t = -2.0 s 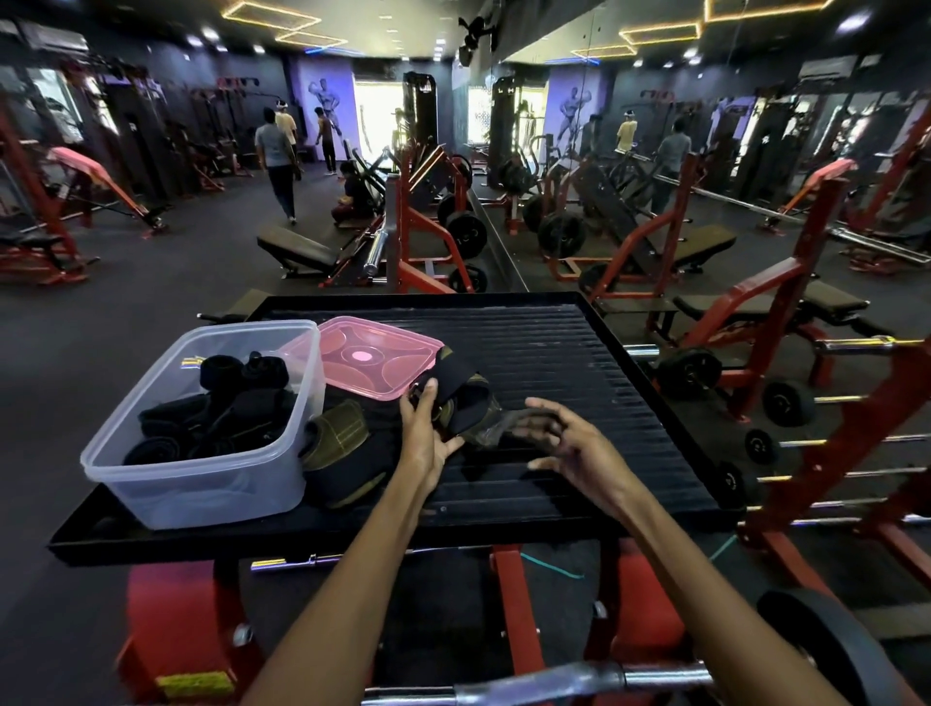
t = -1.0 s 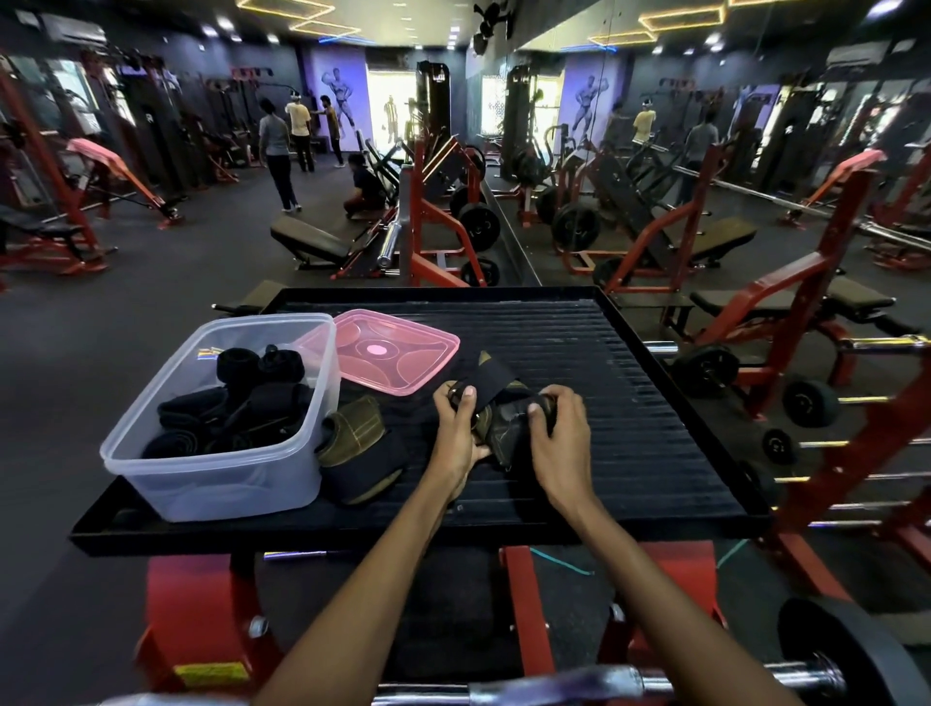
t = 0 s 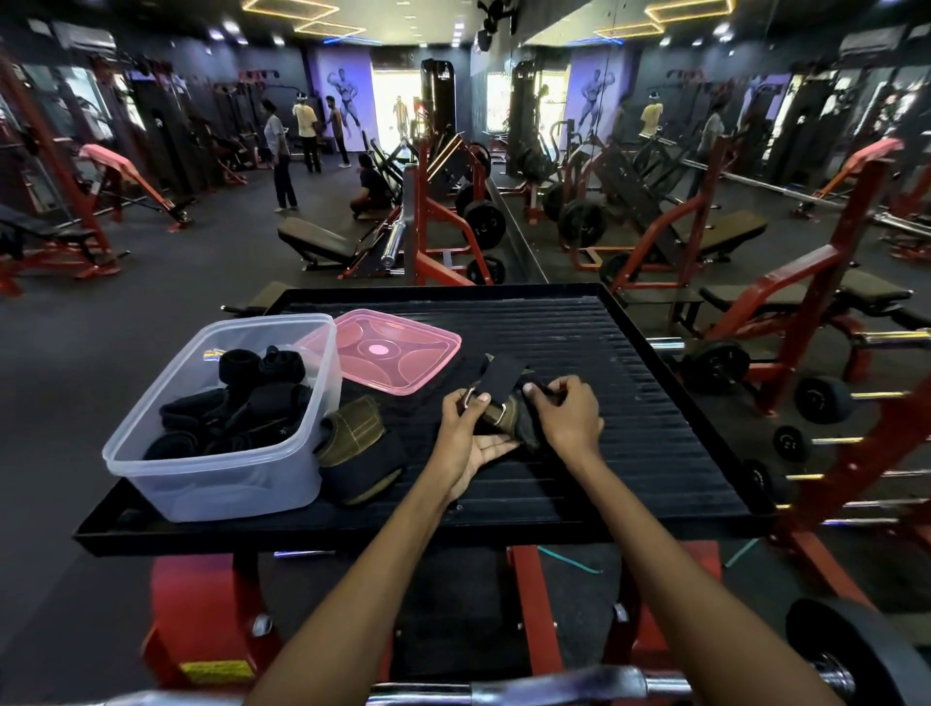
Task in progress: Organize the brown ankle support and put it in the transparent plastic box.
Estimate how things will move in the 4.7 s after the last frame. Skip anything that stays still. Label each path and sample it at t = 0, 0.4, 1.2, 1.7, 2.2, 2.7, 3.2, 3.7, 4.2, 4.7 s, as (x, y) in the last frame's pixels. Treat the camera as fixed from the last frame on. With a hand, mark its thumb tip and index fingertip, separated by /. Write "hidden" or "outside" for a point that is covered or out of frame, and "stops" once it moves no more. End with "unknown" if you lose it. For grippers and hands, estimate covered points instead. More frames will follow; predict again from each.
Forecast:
brown ankle support with black strap: (505, 400) (504, 411) (525, 431) (498, 418) (485, 414) (483, 418) (497, 430) (502, 426) (499, 429) (494, 433)
left hand: (487, 395)/(482, 394) (475, 386)/(484, 388) (494, 414)/(506, 385) (465, 415)/(480, 400) (455, 413)/(455, 406) (466, 398)/(475, 400) (476, 398)/(492, 403) (483, 405)/(503, 411) (478, 414)/(474, 405) (471, 426)/(458, 410)
right hand: (532, 387)/(544, 392) (536, 391)/(531, 392) (509, 372)/(514, 412) (525, 333)/(522, 332) (572, 441)/(550, 454) (472, 440)/(480, 422) (511, 417)/(517, 416) (479, 409)/(480, 417) (524, 421)/(506, 415) (520, 413)/(530, 453)

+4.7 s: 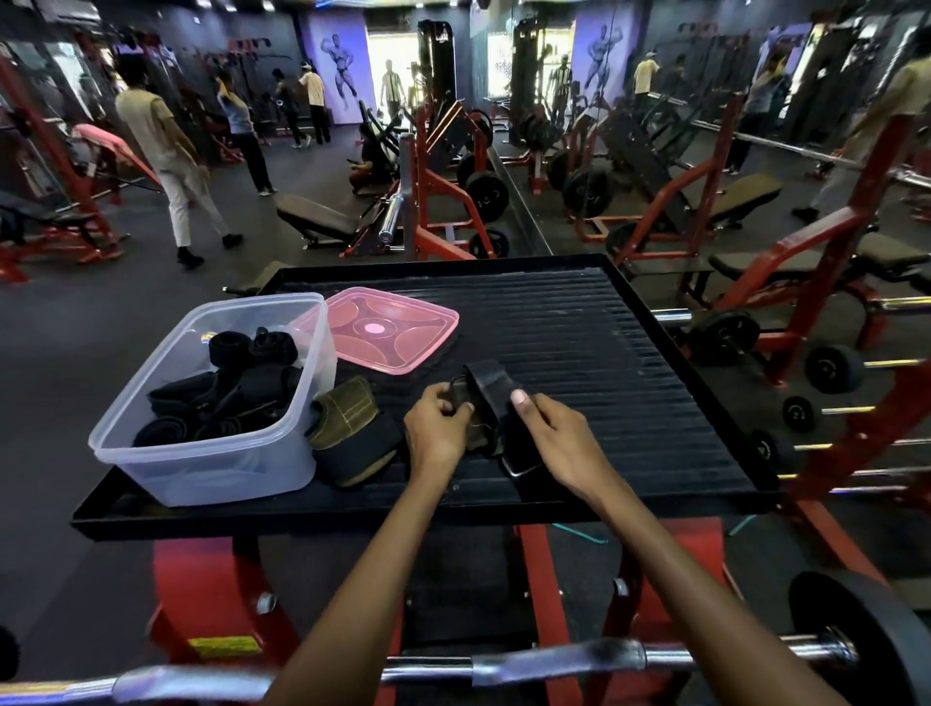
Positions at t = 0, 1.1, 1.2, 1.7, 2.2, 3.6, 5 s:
brown ankle support with black strap: (490, 412) (470, 405) (470, 401) (499, 403) (528, 414) (491, 380) (496, 397)
left hand: (467, 405)/(454, 389) (442, 400)/(437, 386) (439, 400)/(432, 378) (447, 408)/(472, 369) (476, 418)/(523, 387) (486, 379)/(477, 352) (478, 407)/(481, 366)
right hand: (515, 391)/(527, 432) (537, 440)/(552, 438) (548, 421)/(553, 413) (569, 365)/(563, 327) (554, 316)/(544, 321) (520, 332)/(512, 330) (498, 359)/(503, 386)

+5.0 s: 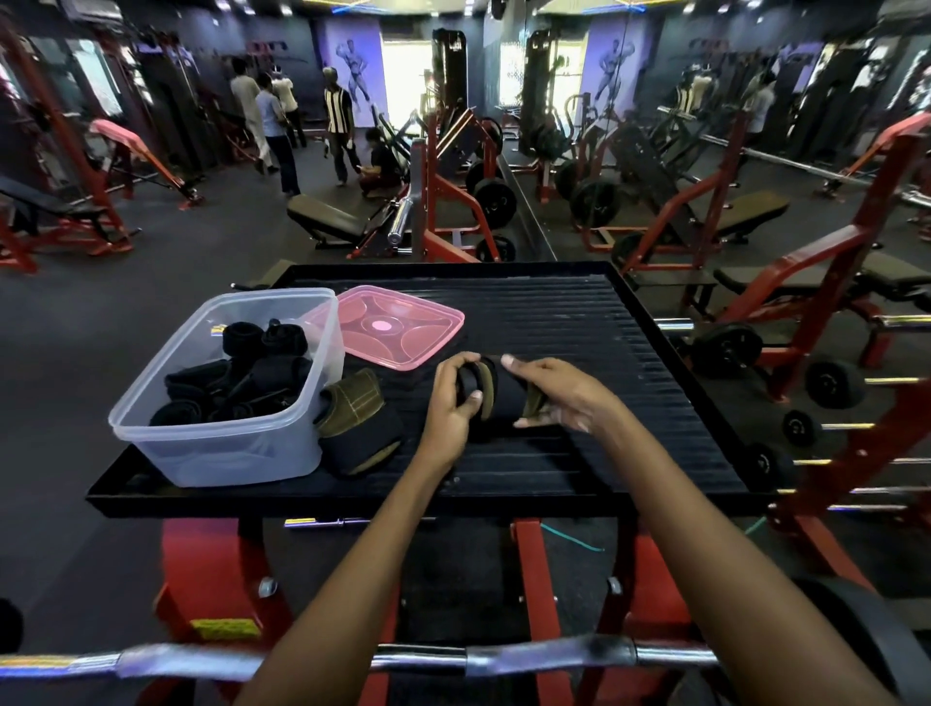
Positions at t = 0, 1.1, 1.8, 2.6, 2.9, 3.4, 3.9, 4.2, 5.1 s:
brown ankle support with black strap: (499, 393) (454, 393) (350, 284) (304, 286) (301, 286) (305, 282) (301, 277) (292, 280) (279, 299)
brown ankle support with black strap: (359, 422) (384, 404) (258, 282) (261, 290) (265, 294) (275, 310) (267, 321) (265, 324) (247, 327)
left hand: (481, 403)/(485, 363) (412, 426)/(370, 402) (285, 318)/(251, 282) (237, 317)/(243, 286) (246, 315)/(246, 285) (249, 322)/(255, 286) (230, 326)/(241, 315) (258, 326)/(262, 306) (237, 328)/(238, 318)
right hand: (502, 357)/(505, 384) (440, 427)/(460, 381) (326, 320)/(354, 271) (279, 308)/(312, 272) (276, 309)/(307, 271) (274, 307)/(307, 268) (277, 303)/(304, 263) (273, 305)/(299, 268) (253, 321)/(272, 286)

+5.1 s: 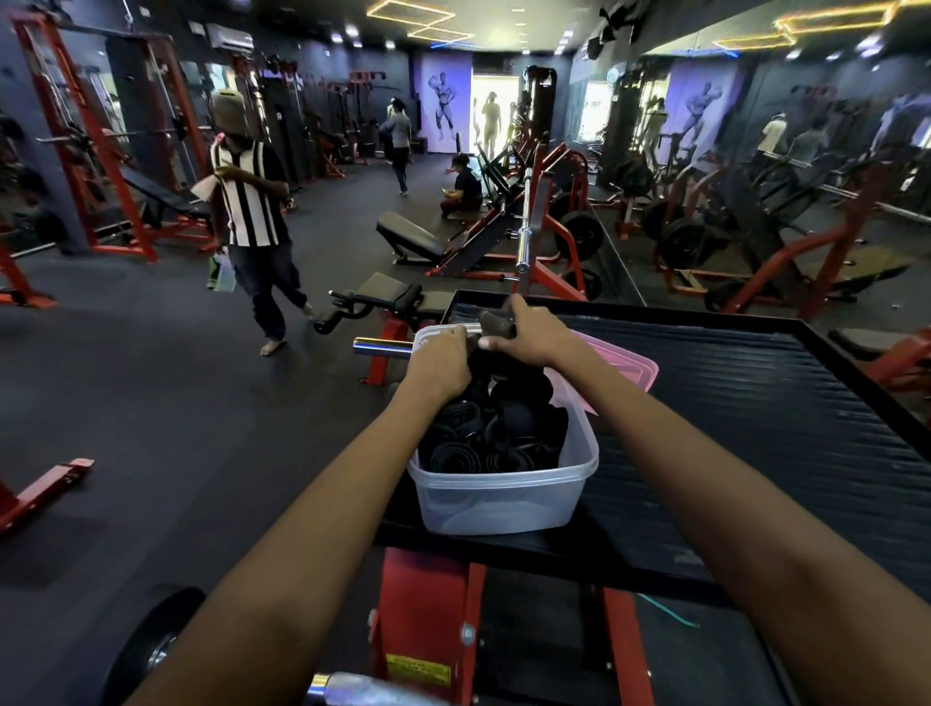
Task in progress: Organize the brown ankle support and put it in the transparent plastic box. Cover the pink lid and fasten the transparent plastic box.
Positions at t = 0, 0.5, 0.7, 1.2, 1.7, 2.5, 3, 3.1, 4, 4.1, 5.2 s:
brown ankle support with black strap: (503, 332) (500, 351) (500, 352) (523, 361) (523, 361) (523, 361) hidden hidden hidden hidden hidden
transparent plastic box: (499, 440) (499, 440) (499, 440) (497, 435) (485, 422) (501, 424) (489, 444) stops
pink plastic lid: (592, 371) (592, 371) (592, 371) (589, 367) (600, 372) (590, 247) (496, 352) (495, 368) (492, 382) (493, 384) (489, 403)
left hand: (464, 357)/(460, 347) (458, 357)/(458, 338) (459, 357)/(459, 340) (430, 394)/(409, 364) (429, 380)/(422, 361) (441, 308)/(461, 331) (436, 352)/(431, 357) (434, 364)/(428, 367) (411, 378)/(407, 390) (409, 383)/(407, 397) (434, 310)/(418, 331)
right hand: (484, 353)/(498, 318) (498, 358)/(498, 347) (507, 355)/(499, 358) (596, 387)/(587, 374) (603, 413)/(603, 408) (670, 264)/(662, 242) (581, 359)/(588, 362) (579, 378)/(582, 371) (572, 381)/(571, 402) (569, 383)/(572, 400) (558, 316)/(556, 338)

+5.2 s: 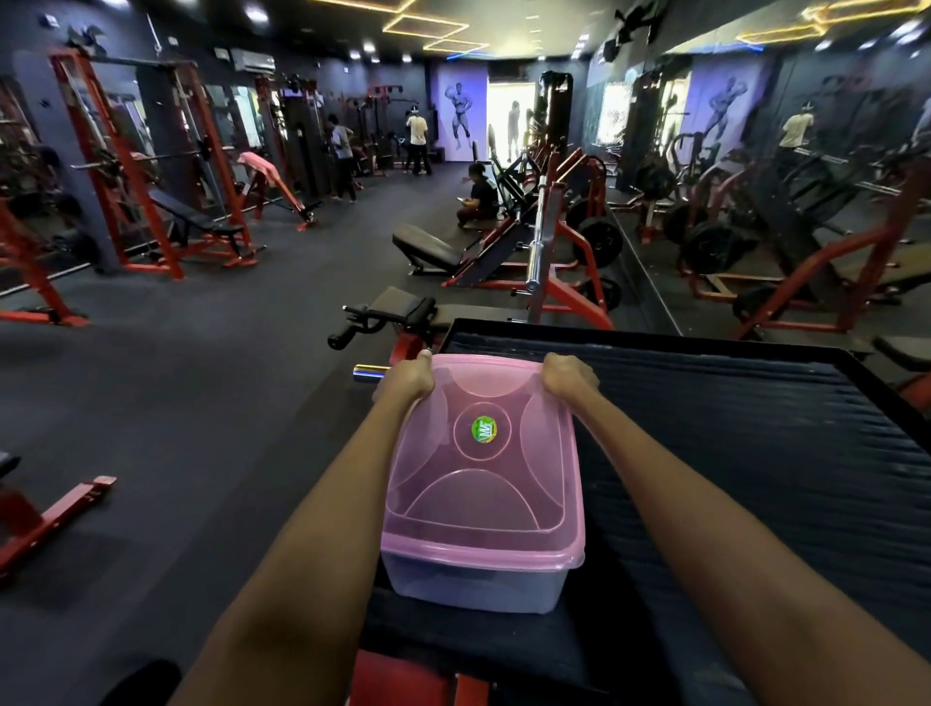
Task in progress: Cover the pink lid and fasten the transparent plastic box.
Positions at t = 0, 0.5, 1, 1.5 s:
left hand: (421, 351)/(407, 372) (421, 360)/(418, 361) (411, 387)/(403, 399) (384, 443)/(366, 461)
right hand: (558, 357)/(558, 379) (545, 366)/(542, 379) (546, 365)/(564, 376) (546, 440)/(575, 451)

